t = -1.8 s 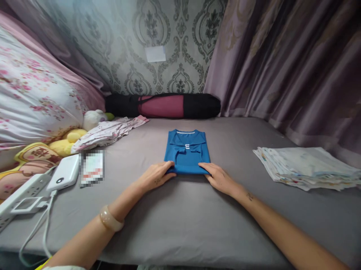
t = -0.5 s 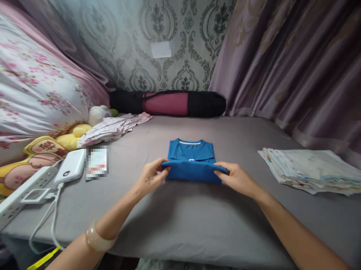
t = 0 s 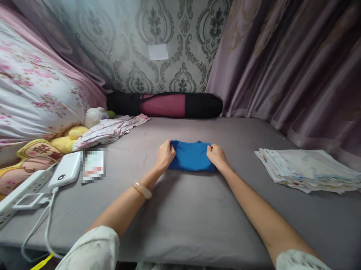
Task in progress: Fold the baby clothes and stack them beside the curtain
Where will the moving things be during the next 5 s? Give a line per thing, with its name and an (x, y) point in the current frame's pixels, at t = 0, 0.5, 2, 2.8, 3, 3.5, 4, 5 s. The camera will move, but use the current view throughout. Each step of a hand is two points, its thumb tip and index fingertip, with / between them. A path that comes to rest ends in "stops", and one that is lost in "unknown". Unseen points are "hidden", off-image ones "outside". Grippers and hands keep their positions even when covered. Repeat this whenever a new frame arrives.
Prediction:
left hand: (172, 145)/(173, 146) (173, 142)/(171, 143) (172, 158)/(168, 154) (188, 153)/(184, 146) (187, 153)/(184, 146) (187, 154)/(184, 147) (186, 149)/(185, 145) (186, 147)/(181, 140)
right hand: (209, 146)/(208, 150) (208, 144)/(209, 146) (209, 154)/(211, 152) (190, 154)/(188, 144) (190, 155)/(187, 145) (189, 155)/(187, 147) (189, 150)/(188, 145) (192, 148)/(193, 141)

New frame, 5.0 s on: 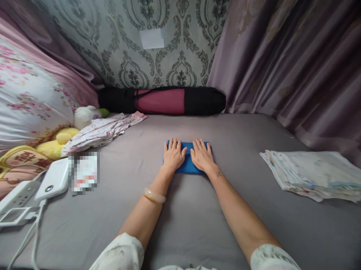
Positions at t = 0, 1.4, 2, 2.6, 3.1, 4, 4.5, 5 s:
left hand: (186, 150)/(180, 142) (176, 147)/(171, 141) (167, 142)/(167, 139) (159, 139)/(162, 137) unknown
right hand: (192, 150)/(192, 142) (192, 151)/(195, 143) (177, 156)/(181, 147) (169, 155)/(173, 145) (163, 154)/(165, 144) (191, 151)/(193, 143) (197, 149)/(204, 143) (201, 143)/(202, 145)

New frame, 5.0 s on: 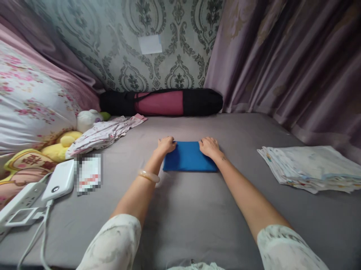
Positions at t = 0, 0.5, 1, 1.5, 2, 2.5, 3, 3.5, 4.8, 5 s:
left hand: (176, 144)/(174, 143) (176, 146)/(175, 144) (175, 136)/(175, 135) (168, 154)/(177, 154) (172, 156)/(177, 154) (186, 150)/(184, 142) (187, 149)/(185, 143) (189, 147)/(187, 140) (181, 145)/(173, 140) (181, 146)/(173, 141)
right hand: (200, 142)/(201, 144) (202, 145)/(199, 143) (205, 136)/(200, 135) (213, 155)/(203, 157) (206, 157)/(199, 156) (188, 152)/(186, 143) (188, 152)/(186, 144) (190, 149)/(188, 141) (197, 146)/(202, 139) (197, 146)/(203, 140)

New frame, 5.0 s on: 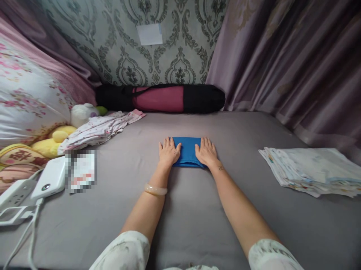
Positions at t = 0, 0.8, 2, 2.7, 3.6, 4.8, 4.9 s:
blue baby shirt: (188, 152) (190, 150) (192, 150) (189, 150) (186, 149) (191, 147) (198, 146)
left hand: (180, 144)/(172, 138) (164, 135)/(165, 136) (181, 146)/(178, 138) (179, 143)/(171, 137) (168, 147)/(162, 150) (191, 136)/(188, 137) (200, 135)/(197, 136)
right hand: (197, 145)/(203, 138) (174, 148)/(176, 139) (183, 149)/(183, 139) (194, 147)/(199, 140) (211, 147)/(212, 149) (220, 148)/(226, 152) (230, 147)/(236, 152)

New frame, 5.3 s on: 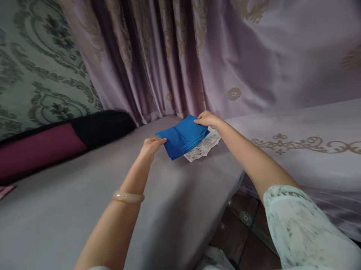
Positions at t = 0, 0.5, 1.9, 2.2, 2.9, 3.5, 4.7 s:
blue baby shirt: (182, 137) (200, 130) (197, 135) (196, 136) (190, 137) stops
pink floral baby top: (5, 191) (5, 191) (5, 191) (5, 191) (5, 191) (5, 191) outside
left hand: (168, 139)/(164, 142) (189, 133)/(187, 137) (197, 147)/(194, 152) (194, 150)/(194, 154) (103, 198)/(103, 196) (59, 223)/(51, 220) outside
right hand: (194, 122)/(196, 125) (210, 117)/(211, 114) (195, 128)/(200, 125) (197, 129)/(203, 126) (188, 138)/(192, 133) (120, 189)/(121, 175) (85, 221)/(89, 203)

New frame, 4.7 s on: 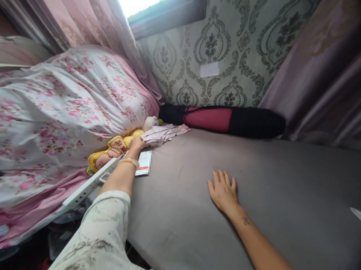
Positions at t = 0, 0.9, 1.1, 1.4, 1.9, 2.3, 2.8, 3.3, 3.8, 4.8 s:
pink floral baby top: (164, 133) (188, 136) (203, 149) (209, 153) (261, 195) (258, 205) (251, 203) (258, 197) (257, 191) (233, 132)
left hand: (145, 143)/(144, 142) (199, 119)/(197, 119) (227, 128)/(222, 129) (250, 133)/(241, 134) (235, 164)/(244, 150) (265, 175)/(262, 177) (264, 167)/(261, 170) (258, 169)/(247, 169) (240, 174)/(231, 173) (206, 104)/(203, 102)
right hand: (210, 181)/(214, 172) (216, 178)/(215, 171) (224, 168)/(226, 159) (233, 162)/(229, 164) (326, 171)/(324, 189) (308, 197)/(315, 203) (268, 177)/(260, 172) (297, 173)/(294, 174) (303, 185)/(292, 177) (330, 110)/(321, 117)

